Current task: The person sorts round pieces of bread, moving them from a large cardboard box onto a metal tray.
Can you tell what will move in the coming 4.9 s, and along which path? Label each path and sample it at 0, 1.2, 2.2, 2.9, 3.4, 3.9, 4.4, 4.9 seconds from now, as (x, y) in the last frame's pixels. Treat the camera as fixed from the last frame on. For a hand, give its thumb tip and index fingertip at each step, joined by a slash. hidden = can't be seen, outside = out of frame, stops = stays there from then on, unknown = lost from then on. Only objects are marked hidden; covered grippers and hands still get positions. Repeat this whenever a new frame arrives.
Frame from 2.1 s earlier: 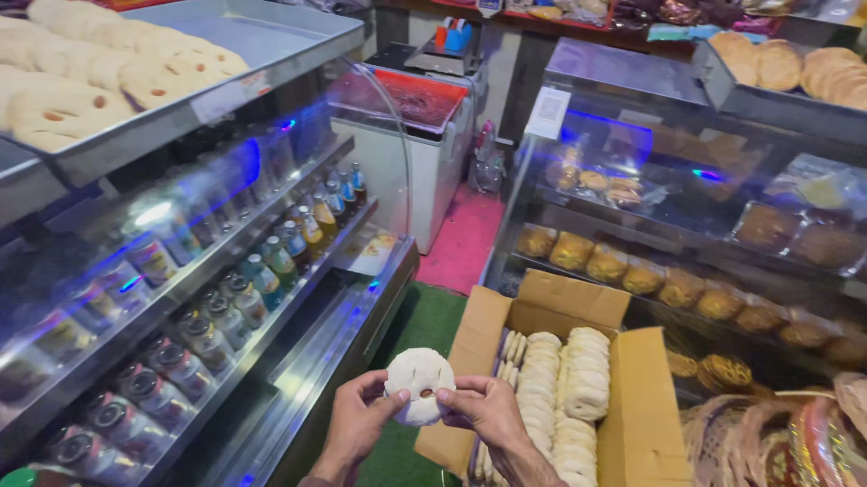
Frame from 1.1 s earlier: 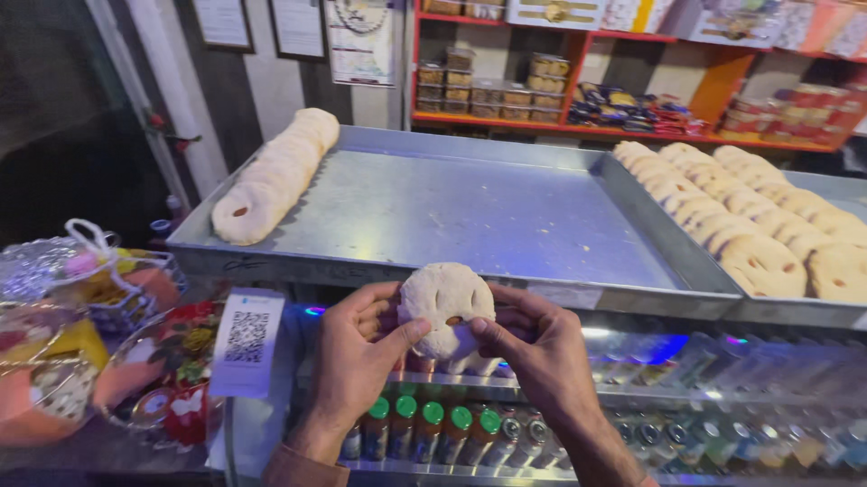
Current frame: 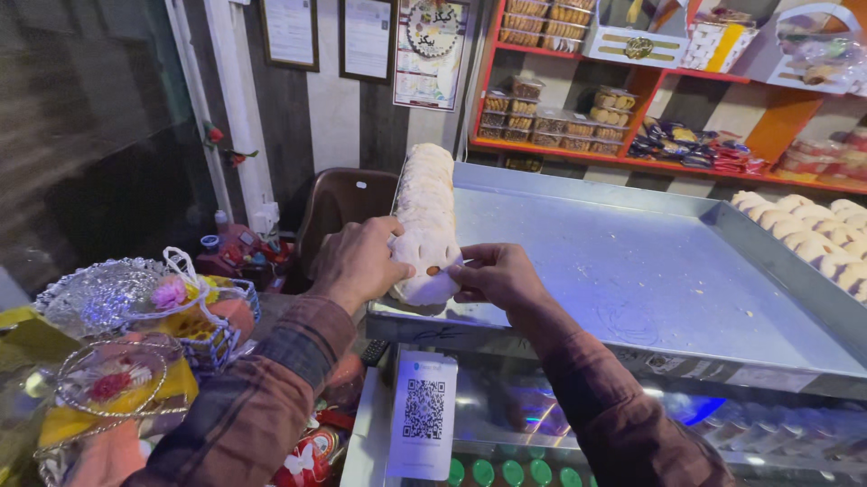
left hand: (411, 270)/(404, 238) (397, 287)/(419, 239) (406, 295)/(414, 226) (300, 391)/(285, 376) (310, 461)/(311, 458) (422, 390)/(402, 447) (835, 413)/(785, 346) outside
right hand: (450, 268)/(453, 258) (428, 279)/(444, 271) (425, 292)/(448, 282) (409, 281)/(453, 290) (445, 259)/(454, 261) (532, 324)/(564, 366) (811, 387)/(752, 338) outside

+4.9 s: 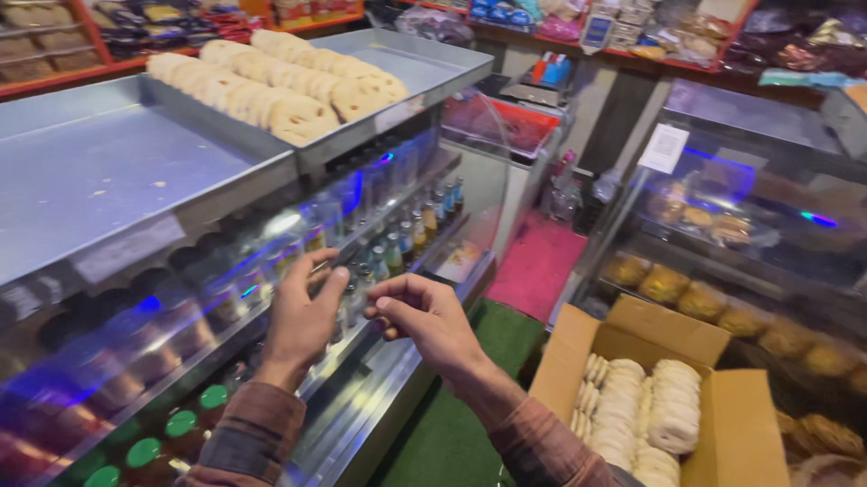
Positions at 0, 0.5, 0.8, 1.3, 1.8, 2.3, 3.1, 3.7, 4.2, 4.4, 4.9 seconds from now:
round white bread with slits: (673, 433) (673, 433) (673, 433) (673, 433) (673, 433) (669, 433) (647, 438) (640, 414) (647, 423) (648, 417) (633, 404)
left hand: (345, 272)/(339, 252) (539, 366)/(539, 354) (576, 398)/(578, 390) (611, 433)/(611, 430) (632, 446)/(628, 442) (641, 445)/(635, 423) (642, 449)/(637, 436) (652, 416)/(642, 406) (658, 421)/(647, 399) (657, 417)/(642, 394) (652, 400)/(637, 370)
right hand: (377, 304)/(369, 292) (575, 369)/(570, 361) (636, 414)/(632, 405) (670, 460)/(666, 450) (693, 447)/(682, 442) (696, 440)/(687, 423) (680, 426)/(675, 424) (673, 416)/(668, 421) (684, 416)/(683, 402) (688, 417)/(684, 401) (668, 408)/(666, 390)

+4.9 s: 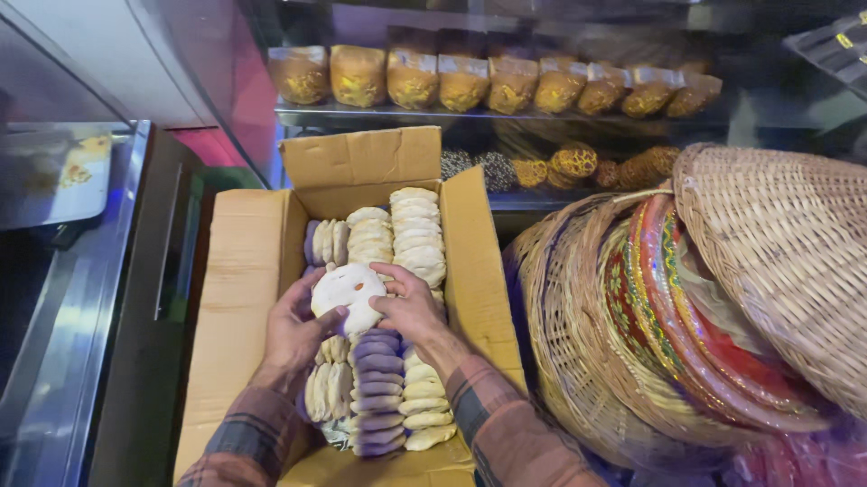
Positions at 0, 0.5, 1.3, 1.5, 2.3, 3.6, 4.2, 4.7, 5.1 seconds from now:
round white bread with slits: (349, 299) (264, 336) outside hidden hidden hidden hidden hidden hidden
left hand: (350, 304)/(326, 264) (256, 367)/(223, 304) unknown
right hand: (372, 301)/(373, 267) (294, 338)/(286, 288) unknown

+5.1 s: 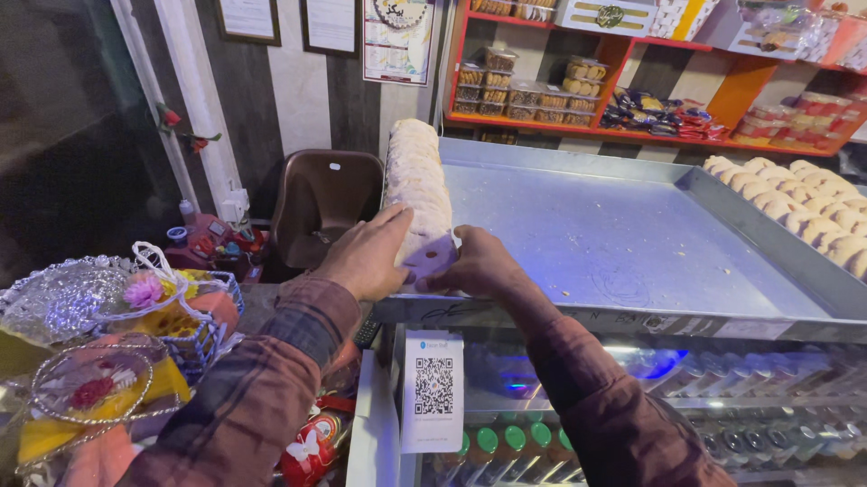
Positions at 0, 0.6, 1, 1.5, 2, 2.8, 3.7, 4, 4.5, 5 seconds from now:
left hand: (406, 270)/(413, 213) (406, 272)/(405, 217) (405, 272)/(392, 218) (398, 267)/(383, 214) (411, 263)/(414, 211) (729, 369)/(719, 353) outside outside outside outside
right hand: (404, 296)/(444, 245) (404, 295)/(431, 274) (412, 293)/(451, 249) (420, 288)/(461, 250) (452, 268)/(482, 239) (744, 384)/(728, 360) outside outside outside outside

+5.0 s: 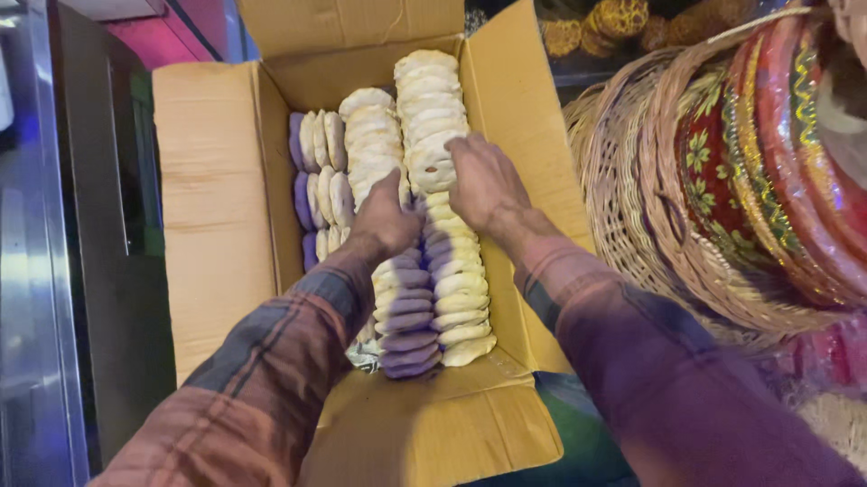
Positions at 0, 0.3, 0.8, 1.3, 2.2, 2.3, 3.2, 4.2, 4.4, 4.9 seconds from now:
round white bread with slits: (432, 169) (429, 164) (427, 172) (409, 200) (362, 245) (345, 250) outside hidden hidden hidden
left hand: (424, 214)/(398, 170) (421, 196)/(404, 150) (418, 215)/(412, 169) (405, 225)/(382, 190) (356, 252)/(341, 230) (325, 259)/(303, 227) outside unknown
right hand: (458, 181)/(449, 149) (450, 173)/(443, 144) (447, 181)/(438, 167) (415, 197)/(422, 186) (381, 240)/(398, 212) (366, 252)/(384, 215) outside unknown

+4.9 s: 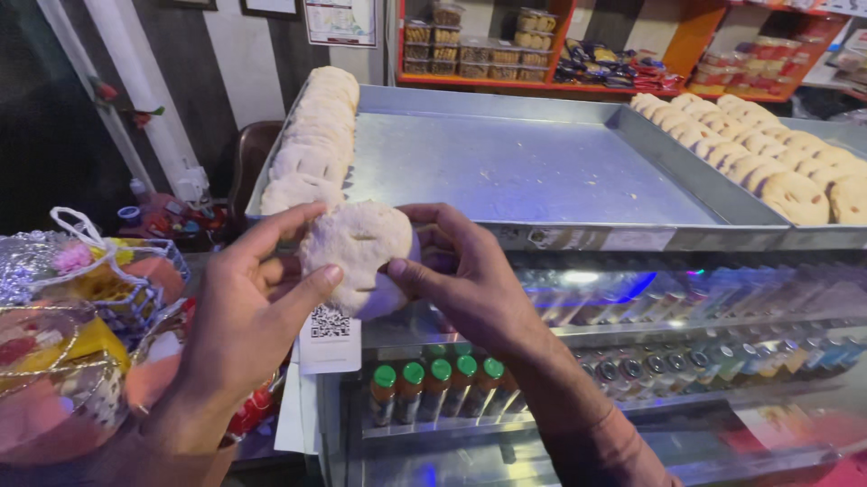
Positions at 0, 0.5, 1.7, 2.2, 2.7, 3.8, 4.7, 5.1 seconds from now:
round white bread with slits: (359, 258) (291, 144) (277, 173) (268, 174) (273, 177) (274, 171) (323, 183) (323, 183)
left hand: (339, 273)/(325, 203) (296, 162)/(288, 117) (296, 182)/(290, 153) (295, 185)/(294, 160) (296, 189)/(294, 160) (294, 175)/(292, 146) (335, 190)/(328, 136) (415, 203)/(415, 197)
right hand: (390, 267)/(389, 220) (338, 158)/(346, 127) (335, 202)/(350, 158) (310, 196)/(340, 208) (319, 209)/(351, 180) (318, 194)/(341, 185) (389, 193)/(380, 187) (474, 202)/(475, 204)

